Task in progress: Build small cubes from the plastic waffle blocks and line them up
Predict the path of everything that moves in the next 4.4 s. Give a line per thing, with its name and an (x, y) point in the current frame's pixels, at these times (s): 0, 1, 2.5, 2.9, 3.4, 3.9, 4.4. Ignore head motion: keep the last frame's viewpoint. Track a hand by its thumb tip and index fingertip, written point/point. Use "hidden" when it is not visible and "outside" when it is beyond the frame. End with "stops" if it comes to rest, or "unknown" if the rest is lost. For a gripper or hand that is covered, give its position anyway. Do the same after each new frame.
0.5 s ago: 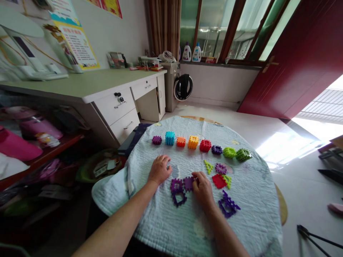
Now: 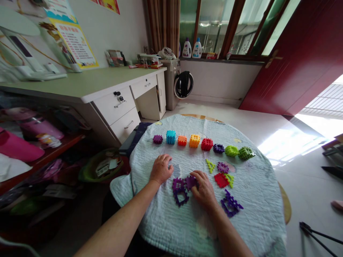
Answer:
solid purple square tile: (191, 182) (193, 174) (193, 174) (193, 174) (193, 174) (193, 174) (183, 168)
purple window tile: (223, 168) (223, 168) (216, 167) (198, 175) (194, 172) (194, 171) (183, 165)
dark purple square frame tile: (181, 196) (181, 195) (197, 187) stops
right hand: (196, 187)/(189, 175) (181, 201)/(180, 188) (217, 172)/(217, 163) (201, 182)/(202, 170) (195, 178)/(197, 169) (193, 178)/(197, 170) (183, 171)/(187, 161)

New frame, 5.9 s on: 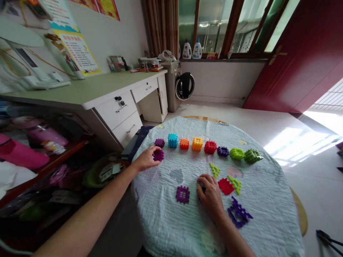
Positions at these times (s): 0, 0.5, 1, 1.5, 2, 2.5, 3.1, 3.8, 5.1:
solid purple square tile: (158, 156) (160, 140) (160, 141) hidden hidden hidden hidden hidden hidden
purple window tile: (158, 154) (160, 138) (160, 139) hidden hidden hidden hidden hidden hidden
purple window tile: (183, 194) (183, 194) (183, 194) (183, 194) (182, 194) (181, 185) (181, 183) (176, 177) (161, 139)
dark purple square frame tile: (237, 216) (237, 216) (237, 216) (237, 216) (237, 216) (237, 216) (227, 204) (218, 203) (218, 203)
dark purple triangle tile: (241, 210) (241, 210) (241, 210) (241, 210) (241, 210) (241, 210) (225, 199) (218, 190) (218, 190)
left hand: (159, 161)/(162, 151) (158, 144)/(162, 138) (158, 146)/(162, 140) (160, 146)/(163, 133) (181, 207)/(186, 190) (181, 193)/(180, 181) (180, 190)/(181, 179) (177, 185)/(177, 171) (157, 144)/(161, 138)
right hand: (200, 185)/(196, 182) (200, 185)/(196, 183) (200, 184)/(197, 183) (201, 185)/(197, 183) (210, 184)/(204, 178) (214, 189)/(209, 179) (230, 211)/(221, 197) (233, 199)/(225, 192) (228, 199)/(224, 200)

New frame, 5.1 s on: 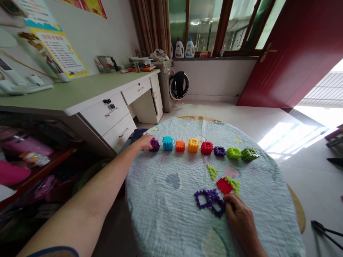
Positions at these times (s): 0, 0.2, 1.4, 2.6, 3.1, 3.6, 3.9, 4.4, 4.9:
dark purple square frame tile: (202, 199) (202, 199) (202, 199) (202, 199) (202, 199) (201, 199) (213, 172) (220, 149) (218, 149)
dark purple square frame tile: (217, 206) (217, 206) (229, 207) (228, 206) (201, 199) (201, 198) (213, 171) (221, 147) (219, 148)
left hand: (151, 148)/(155, 141) (151, 148)/(155, 139) (177, 182)/(179, 179) stops
right hand: (227, 202)/(223, 203) (227, 203)/(223, 202) (230, 202)/(226, 198) (226, 212)/(230, 202) (209, 206)/(196, 194) (206, 208)/(199, 196) (215, 179)/(211, 168) (223, 154)/(221, 146) (222, 156)/(218, 148)

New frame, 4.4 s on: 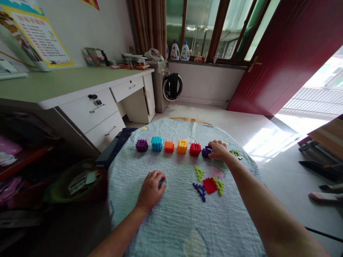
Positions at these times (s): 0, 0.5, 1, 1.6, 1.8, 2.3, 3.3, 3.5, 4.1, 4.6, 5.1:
dark purple triangle tile: (200, 191) (200, 191) (200, 191) (204, 183) (212, 159) (207, 149) (208, 149) (208, 149) (208, 149) hidden hidden
red square tile: (210, 186) (210, 186) (210, 186) (210, 186) (210, 186) (210, 186) (210, 185) (209, 186) (194, 194) (195, 194) (202, 154)
left hand: (163, 182)/(166, 180) (163, 182)/(165, 180) (163, 182)/(165, 180) (163, 182)/(166, 180) (163, 182)/(166, 180) (163, 182)/(166, 180) (163, 182)/(165, 180) (163, 182)/(165, 180) (163, 183)/(165, 180) (163, 174)/(165, 171) (162, 170)/(163, 167)
right hand: (209, 156)/(208, 148) (209, 157)/(206, 149) (211, 177)/(210, 175) (207, 190)/(209, 193) (212, 165)/(213, 167) (208, 153)/(210, 156) (211, 186)/(211, 179) (206, 191)/(207, 179) (196, 189)/(191, 186) (193, 201)/(194, 193) (203, 161)/(200, 151)

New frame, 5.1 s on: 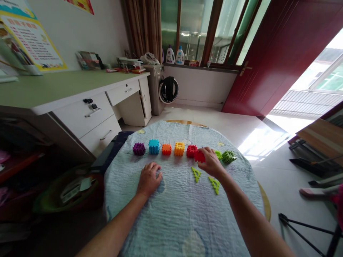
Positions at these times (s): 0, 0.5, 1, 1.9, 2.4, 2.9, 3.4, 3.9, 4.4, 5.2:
red square tile: (199, 156) (193, 146) stops
lime green triangle tile: (215, 184) (215, 184) (215, 184) (211, 179) (197, 172) (194, 172) (218, 156) (217, 151) hidden hidden
lime green triangle tile: (196, 174) (196, 174) (196, 174) (196, 174) (196, 174) (194, 174) (218, 158) (217, 153) hidden hidden
right hand: (200, 162)/(197, 153) (195, 152)/(192, 144) (197, 153)/(195, 142) (212, 181)/(212, 177) (195, 175)/(197, 173) (196, 176)/(195, 173) (217, 158)/(219, 155) (216, 152)/(219, 150) (222, 153)/(224, 153) (216, 188)/(215, 182)

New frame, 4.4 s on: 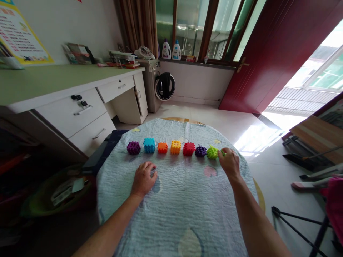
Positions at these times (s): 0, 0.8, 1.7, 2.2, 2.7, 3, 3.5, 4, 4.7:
red square tile: (189, 146) (189, 146) (189, 146) (189, 146) (189, 146) (184, 144) (182, 139) hidden hidden
purple waffle block stack: (133, 148) (133, 148) (133, 148) (133, 148) (139, 149) (153, 159) (153, 163) (164, 194) (164, 194)
light blue waffle block stack: (150, 146) (150, 146) (150, 146) (150, 146) (150, 146) (163, 150) (160, 160) (164, 164) hidden
orange waffle block stack: (162, 148) (162, 148) (162, 148) (162, 148) (162, 148) (163, 141) (164, 144) (164, 151) (167, 150)
yellow waffle block stack: (175, 147) (175, 147) (175, 147) (175, 147) (175, 147) (174, 144) (174, 140) (173, 141) (165, 154)
red waffle block stack: (189, 149) (189, 149) (189, 149) (189, 149) (189, 149) (183, 147) (182, 141) (177, 151) (167, 168)
dark purple waffle block stack: (200, 151) (200, 151) (200, 151) (200, 151) (200, 151) (188, 151) (188, 150) (187, 152) (186, 155)
lime green waffle block stack: (212, 153) (212, 153) (212, 153) (212, 153) (212, 153) (195, 156) (183, 163) (190, 162) (190, 162)
dark green waffle block stack: (226, 155) (226, 155) (226, 155) (226, 155) (223, 154) (202, 160) (181, 180) (176, 191) (176, 191)
left hand: (155, 172)/(156, 169) (154, 172)/(156, 169) (155, 172)/(155, 169) (127, 146)/(121, 142) (139, 137)/(143, 142) (161, 150)/(161, 145) (175, 168)/(179, 161) (172, 137)/(171, 138) (162, 179)/(158, 156)
right hand: (219, 151)/(221, 151) (212, 186)/(211, 180) (211, 185)/(211, 180) (221, 173)/(220, 170) (226, 147)/(219, 147) (203, 153)/(199, 152) (186, 171)/(183, 164) unknown

